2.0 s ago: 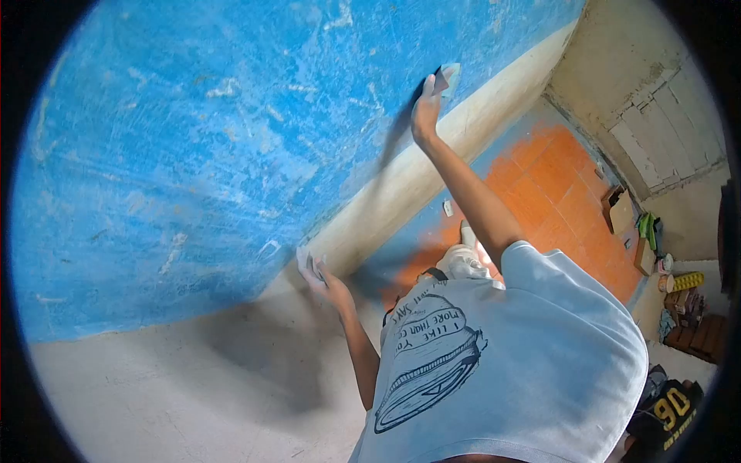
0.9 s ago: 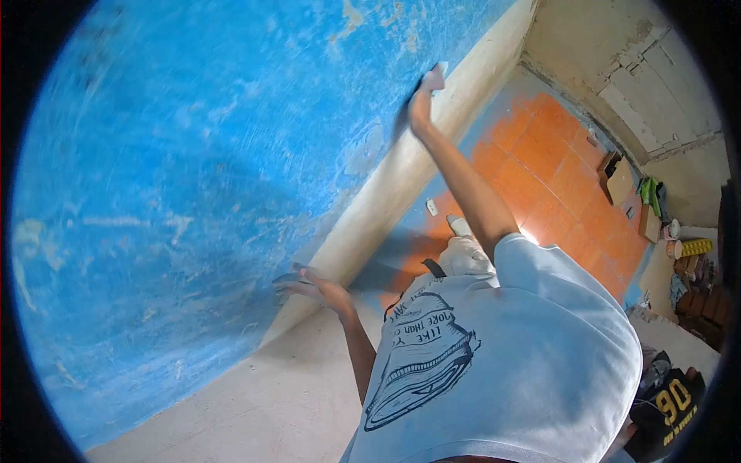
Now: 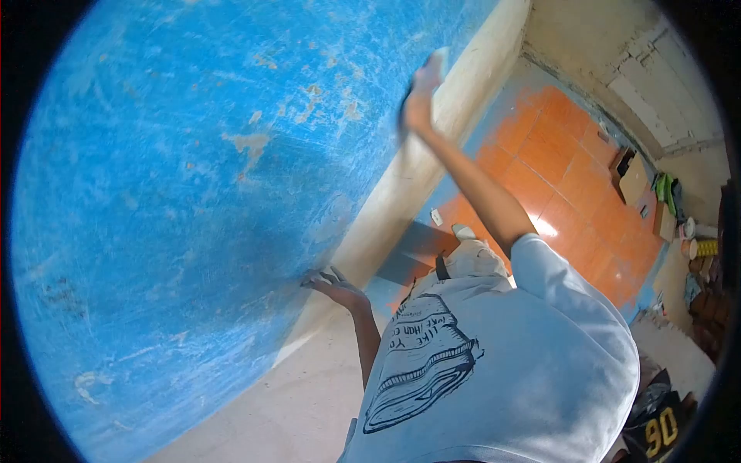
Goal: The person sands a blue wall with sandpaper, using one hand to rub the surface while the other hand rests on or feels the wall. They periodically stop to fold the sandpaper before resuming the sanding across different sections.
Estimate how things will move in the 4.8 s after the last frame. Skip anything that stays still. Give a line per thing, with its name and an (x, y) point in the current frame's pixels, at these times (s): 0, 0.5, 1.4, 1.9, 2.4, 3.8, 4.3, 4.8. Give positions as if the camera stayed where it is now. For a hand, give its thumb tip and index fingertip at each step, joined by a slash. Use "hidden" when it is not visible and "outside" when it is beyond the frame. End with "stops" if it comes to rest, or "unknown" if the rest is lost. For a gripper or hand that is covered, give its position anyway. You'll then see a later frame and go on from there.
sheet of sandpaper: (435, 66) (390, 40) (254, 299) (238, 314) (228, 346) (320, 189) (384, 115) (381, 92)
left hand: (312, 280)/(301, 283) (292, 307)/(275, 317) (247, 367)/(227, 364) (252, 371)/(235, 372) (257, 374)/(239, 371) (282, 334)/(271, 338) (286, 315)/(285, 306) (301, 306)/(302, 299)
right hand: (416, 72)/(425, 59) (367, 71)/(381, 31) (260, 315)/(238, 303) (243, 328)/(230, 313) (243, 351)/(218, 351) (294, 216)/(319, 178) (360, 140)/(382, 110) (355, 122)/(379, 87)

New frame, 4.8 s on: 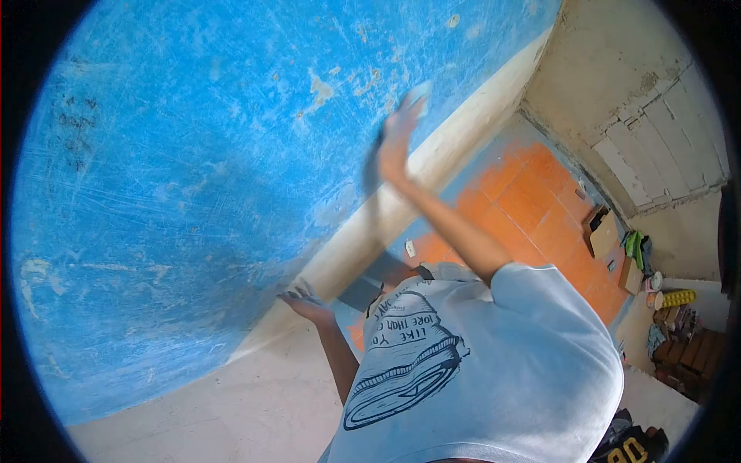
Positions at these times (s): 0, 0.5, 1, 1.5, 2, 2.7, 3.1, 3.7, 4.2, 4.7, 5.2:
sheet of sandpaper: (416, 100) (405, 109) (389, 119) (333, 164) (277, 334) (291, 350) (234, 376) (207, 344) (207, 351) (195, 361) (186, 378)
left hand: (280, 293)/(279, 290) (299, 295)/(302, 286) (264, 332)/(266, 322) (243, 355)/(241, 345) (261, 351)/(268, 336) (282, 356)/(295, 344) (227, 372)/(228, 353) (203, 337)/(202, 346) (201, 346)/(205, 352) (193, 349)/(192, 357) (179, 368)/(181, 375)
right hand: (389, 117)/(413, 97) (377, 126)/(403, 102) (359, 129)/(379, 113) (299, 179)/(320, 148) (275, 337)/(279, 336) (287, 342)/(282, 331) (308, 273)/(301, 268) (319, 238)/(314, 199) unknown

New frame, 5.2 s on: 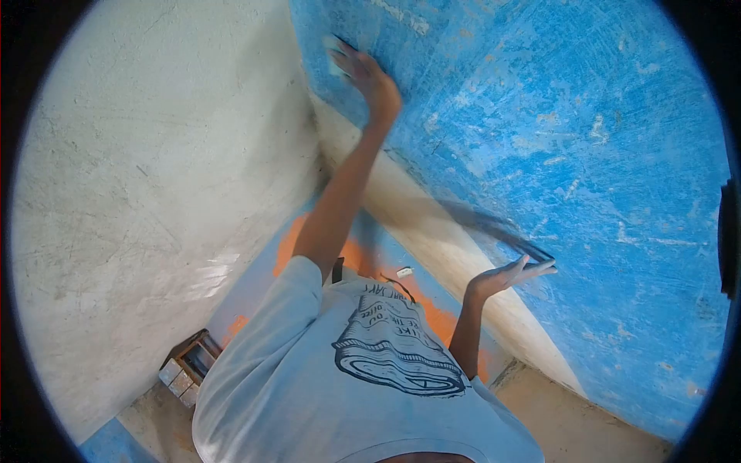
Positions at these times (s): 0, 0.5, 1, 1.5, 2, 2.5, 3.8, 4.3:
sheet of sandpaper: (340, 57) (320, 57) (300, 41) (309, 61) (321, 47) (383, 87) (428, 98) (480, 150)
left hand: (370, 55)/(339, 45) (365, 60)/(337, 55) (316, 32)/(308, 32) (330, 57)/(317, 60) (354, 49)/(329, 36) (417, 102)/(388, 72) (458, 108)/(421, 80) (512, 157)/(471, 130)

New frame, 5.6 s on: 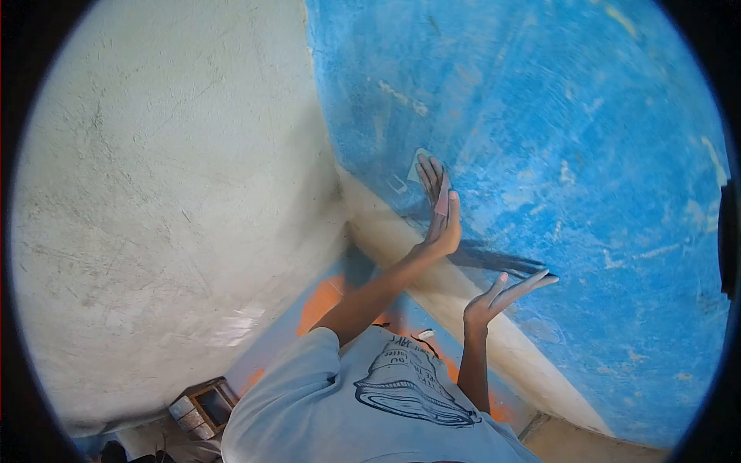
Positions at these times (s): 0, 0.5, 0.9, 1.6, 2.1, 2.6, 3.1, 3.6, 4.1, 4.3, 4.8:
sheet of sandpaper: (426, 176) (391, 152) (387, 156) (325, 73) (319, 79) (328, 82) (363, 96) (453, 143) (505, 168) (553, 226) (509, 181)
left hand: (448, 173)/(419, 146) (419, 154)/(393, 130) (412, 167)/(394, 139) (358, 80)/(335, 66) (346, 78)/(324, 69) (356, 83)/(335, 77) (384, 91)/(361, 84) (488, 143)/(449, 123) (545, 183)/(507, 146) (577, 251)/(565, 217) (540, 195)/(515, 161)

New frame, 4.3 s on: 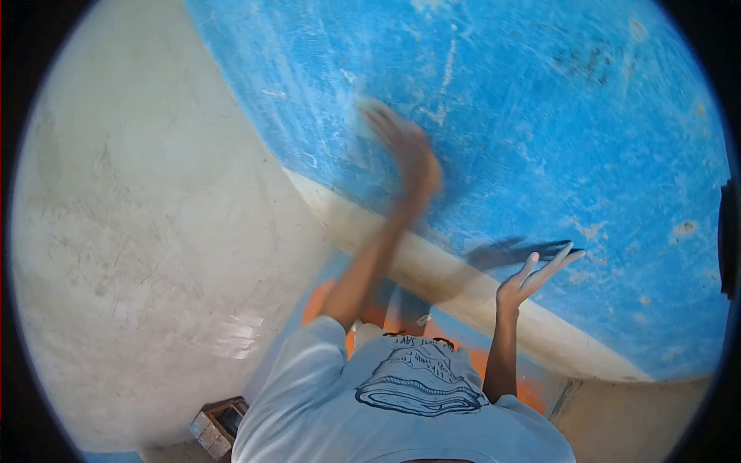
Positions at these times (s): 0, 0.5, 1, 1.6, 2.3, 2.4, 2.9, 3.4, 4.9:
sheet of sandpaper: (370, 118) (328, 107) (284, 98) (279, 109) (238, 97) (226, 83) (232, 92) (260, 114) (400, 137)
left hand: (418, 131)/(381, 107) (362, 106)/(328, 93) (307, 97)/(286, 89) (292, 107)/(282, 95) (250, 90)/(240, 86) (238, 80)/(229, 75) (243, 88)/(235, 85) (273, 110)/(267, 105) (437, 154)/(408, 123)
right hand: (539, 254)/(572, 242) (510, 246)/(540, 228) (419, 194)/(458, 173) (356, 158)/(396, 141) (341, 160)/(379, 146) (342, 157)/(380, 144) (342, 160)/(382, 146) (369, 178)/(404, 161) (514, 243)/(545, 229)

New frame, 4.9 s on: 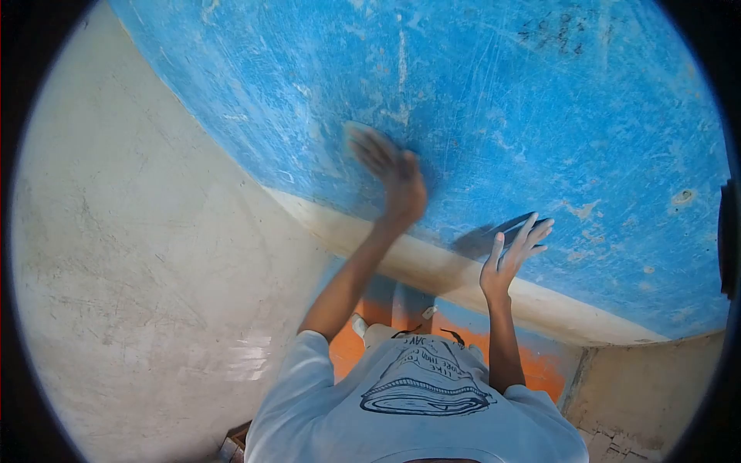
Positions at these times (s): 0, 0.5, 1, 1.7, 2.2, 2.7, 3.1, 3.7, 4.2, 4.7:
sheet of sandpaper: (366, 144) (399, 140) (394, 120) (220, 103) (197, 105) (303, 201) (321, 264) (345, 311) (359, 324) (396, 313)
left hand: (408, 154)/(372, 128) (434, 147)/(391, 120) (442, 137)/(399, 101) (229, 80)/(212, 88) (210, 95)/(195, 92) (286, 194)/(304, 197) (311, 256)/(318, 261) (338, 295)/(348, 292) (341, 325)/(349, 322) (306, 242)/(331, 242)
right hand: (504, 234)/(535, 214) (508, 240)/(541, 220) (517, 240)/(555, 222) (455, 225)/(500, 204) (380, 193)/(424, 171) (321, 210)/(336, 193) (330, 269)/(336, 263) (354, 312)/(364, 298) (351, 333)/(359, 322) (381, 314)/(388, 307)

